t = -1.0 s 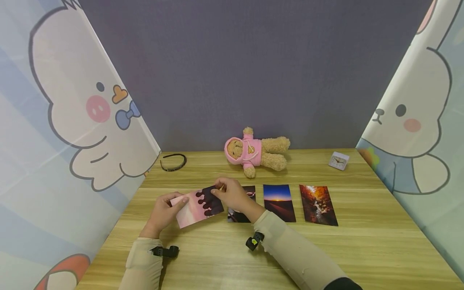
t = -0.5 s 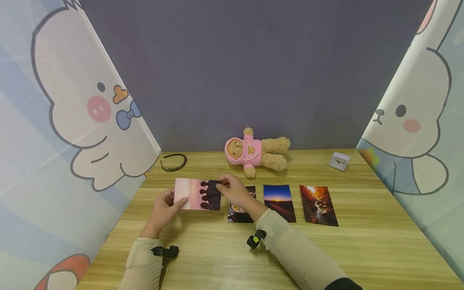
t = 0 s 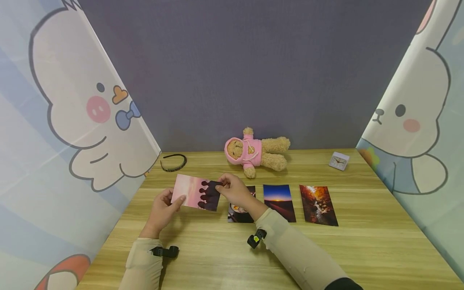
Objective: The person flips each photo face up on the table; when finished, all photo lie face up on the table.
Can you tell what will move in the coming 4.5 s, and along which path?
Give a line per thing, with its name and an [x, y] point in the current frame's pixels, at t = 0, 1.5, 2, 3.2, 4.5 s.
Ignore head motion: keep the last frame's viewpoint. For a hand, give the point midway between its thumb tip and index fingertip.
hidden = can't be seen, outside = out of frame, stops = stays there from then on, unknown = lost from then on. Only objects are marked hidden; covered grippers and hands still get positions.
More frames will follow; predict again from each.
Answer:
right hand: [214, 187] [211, 193] [209, 198] [208, 196] [208, 207]

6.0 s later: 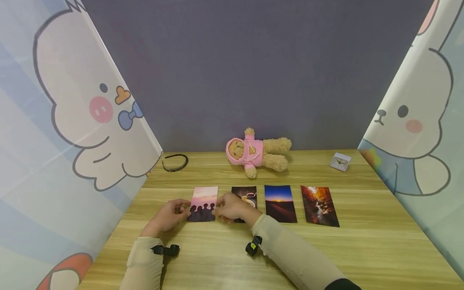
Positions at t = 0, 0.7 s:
right hand: [210, 213] [223, 201]

